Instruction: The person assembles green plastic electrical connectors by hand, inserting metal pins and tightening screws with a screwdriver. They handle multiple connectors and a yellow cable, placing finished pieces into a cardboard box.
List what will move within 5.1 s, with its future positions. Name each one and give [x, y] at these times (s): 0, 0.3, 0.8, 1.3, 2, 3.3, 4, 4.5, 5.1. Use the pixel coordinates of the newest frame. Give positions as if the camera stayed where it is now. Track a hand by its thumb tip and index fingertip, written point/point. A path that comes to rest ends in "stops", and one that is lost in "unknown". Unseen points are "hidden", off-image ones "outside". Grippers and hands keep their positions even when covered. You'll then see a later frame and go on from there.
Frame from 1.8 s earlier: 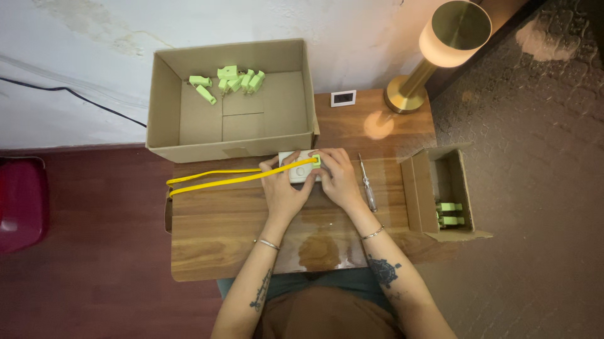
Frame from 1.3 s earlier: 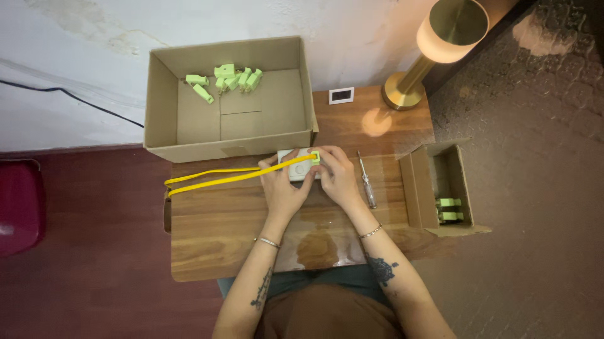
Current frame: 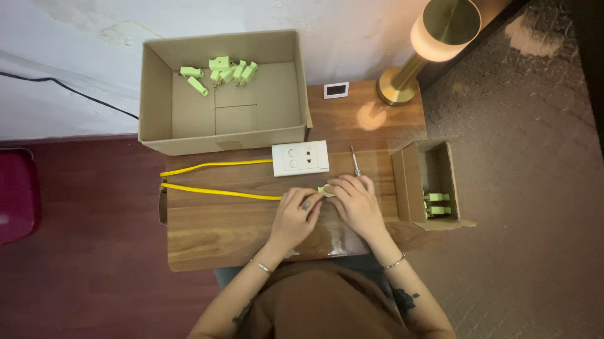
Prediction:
clear-handled screwdriver: [355, 163] [355, 163] [357, 172] [357, 165] [344, 164] [331, 163] [333, 163] stops
left hand: [319, 203]/[322, 196] [326, 197]/[326, 186] stops
right hand: [327, 199]/[328, 193] [334, 199]/[330, 188] [355, 185]/[365, 180] [359, 181]/[367, 180] [346, 183]/[351, 177] [328, 184]/[337, 181] [335, 184]/[334, 178] [336, 181]/[342, 177] [333, 180]/[343, 179]

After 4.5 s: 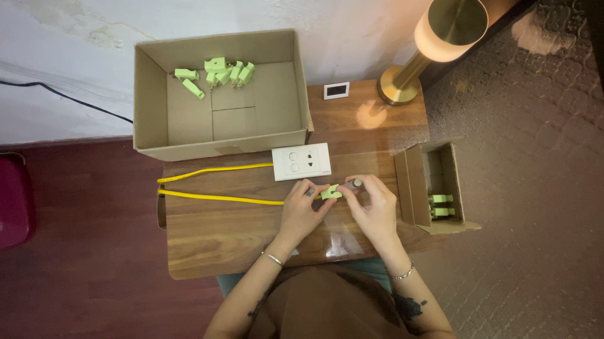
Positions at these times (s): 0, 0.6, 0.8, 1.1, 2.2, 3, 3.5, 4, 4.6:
clear-handled screwdriver: [352, 185] [351, 183] [341, 185] [340, 187] [341, 186] [341, 183] [342, 192] [345, 194] [341, 185]
right hand: [340, 187]/[346, 183] [337, 186]/[347, 185] [332, 191]/[338, 186] [333, 193]/[333, 187] [342, 189]/[331, 184] [342, 191]/[333, 177] [330, 201]/[337, 191] [329, 204]/[333, 183] [336, 197]/[330, 181]

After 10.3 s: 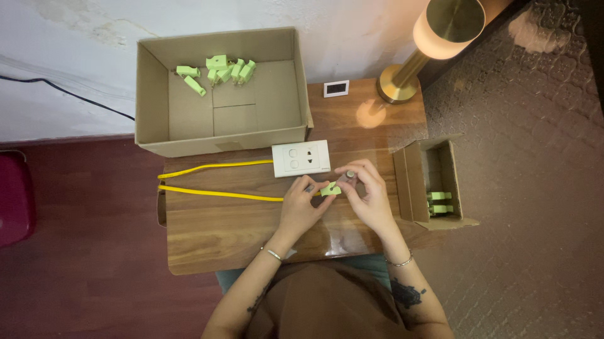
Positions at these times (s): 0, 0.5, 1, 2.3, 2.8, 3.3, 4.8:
clear-handled screwdriver: [346, 177] [348, 179] [367, 169] [363, 161] stops
left hand: [333, 197]/[327, 185] [333, 197]/[327, 185] [333, 197]/[328, 185] [330, 199]/[328, 185] [327, 209]/[327, 194] [324, 208]/[325, 194] [313, 204]/[315, 202]
right hand: [337, 183]/[336, 172] [340, 182]/[339, 171] [362, 173]/[369, 172] [356, 187]/[345, 181] [353, 189]/[341, 183] [334, 207]/[333, 193] [343, 188]/[341, 184]

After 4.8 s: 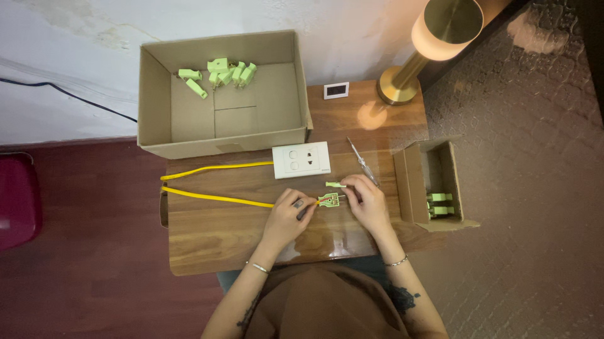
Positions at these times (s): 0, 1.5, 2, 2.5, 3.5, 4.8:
right hand: [343, 189]/[341, 185] [345, 187]/[340, 183] [346, 194]/[342, 191] [346, 197]/[344, 197] [351, 192]/[349, 190] [345, 206]/[343, 202]

